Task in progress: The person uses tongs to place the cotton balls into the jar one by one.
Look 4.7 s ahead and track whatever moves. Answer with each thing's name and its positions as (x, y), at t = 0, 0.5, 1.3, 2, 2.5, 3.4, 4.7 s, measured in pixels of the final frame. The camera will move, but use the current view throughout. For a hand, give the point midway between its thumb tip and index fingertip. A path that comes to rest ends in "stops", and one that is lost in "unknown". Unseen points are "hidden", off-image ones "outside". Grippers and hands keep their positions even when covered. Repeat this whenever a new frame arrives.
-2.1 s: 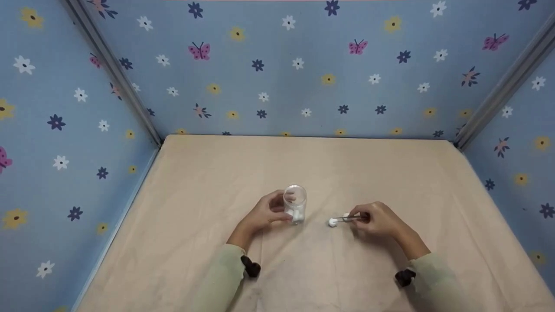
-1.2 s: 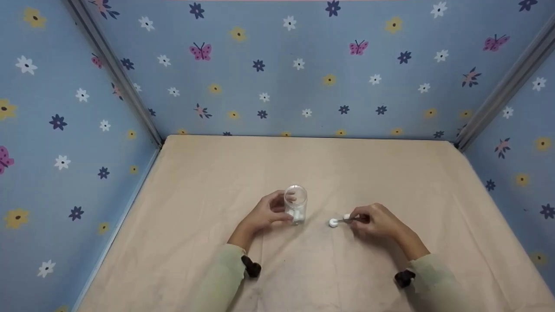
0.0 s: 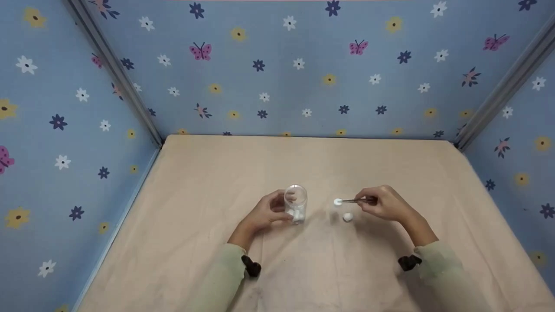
metal tongs: (355, 201) (354, 195) (346, 186) (332, 183) (323, 183) (316, 185) (333, 190)
white cotton ball: (337, 202) (335, 196) (328, 188) (314, 185) (304, 186) (297, 188) hidden
right hand: (351, 199) (349, 194) (343, 185) (329, 182) (317, 182) (312, 183) (329, 189)

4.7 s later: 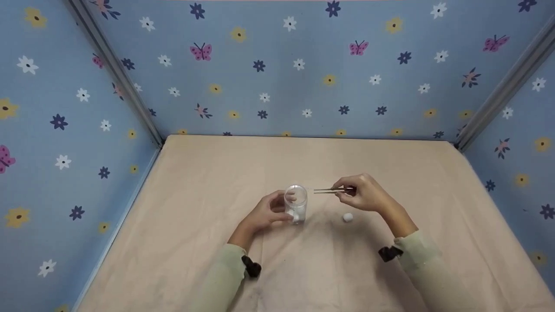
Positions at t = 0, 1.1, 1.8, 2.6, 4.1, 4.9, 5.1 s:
metal tongs: (333, 191) (362, 197) (371, 201) (366, 212) (364, 215) (363, 205) (364, 201)
white cotton ball: (348, 218) (348, 218) (348, 218) (348, 218) (347, 218) (348, 207) (347, 202)
right hand: (329, 189) (356, 196) (366, 199) (359, 211) (358, 215) (360, 204) (359, 200)

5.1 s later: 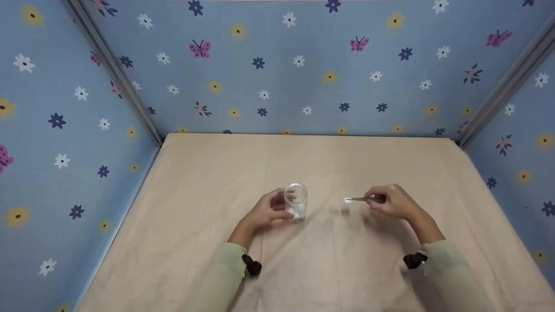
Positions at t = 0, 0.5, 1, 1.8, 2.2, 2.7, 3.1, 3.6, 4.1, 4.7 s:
metal tongs: (364, 198) (364, 191) (359, 187) (349, 182) (342, 181) (331, 180) (323, 181) (316, 183) stops
white cotton ball: (348, 200) (348, 192) (342, 188) (330, 183) (323, 182) (313, 182) (304, 182) (297, 185) (296, 186) hidden
right hand: (360, 197) (359, 189) (354, 186) (344, 180) (336, 179) (327, 178) (318, 179) (310, 180) stops

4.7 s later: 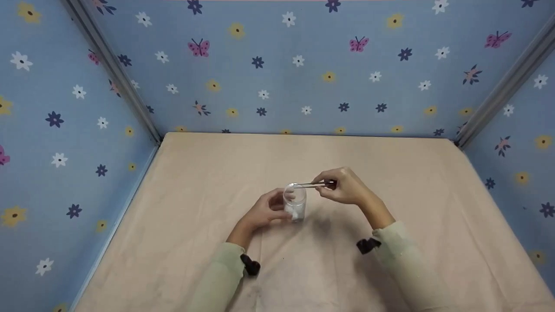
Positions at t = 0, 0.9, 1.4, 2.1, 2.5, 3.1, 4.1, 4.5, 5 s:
metal tongs: (314, 185) (331, 185) (345, 184) (349, 181) (350, 182) (355, 186) (348, 197) (347, 202) (347, 207)
right hand: (310, 182) (327, 184) (339, 183) (344, 180) (344, 179) (346, 180) (340, 188) (339, 189) (337, 193)

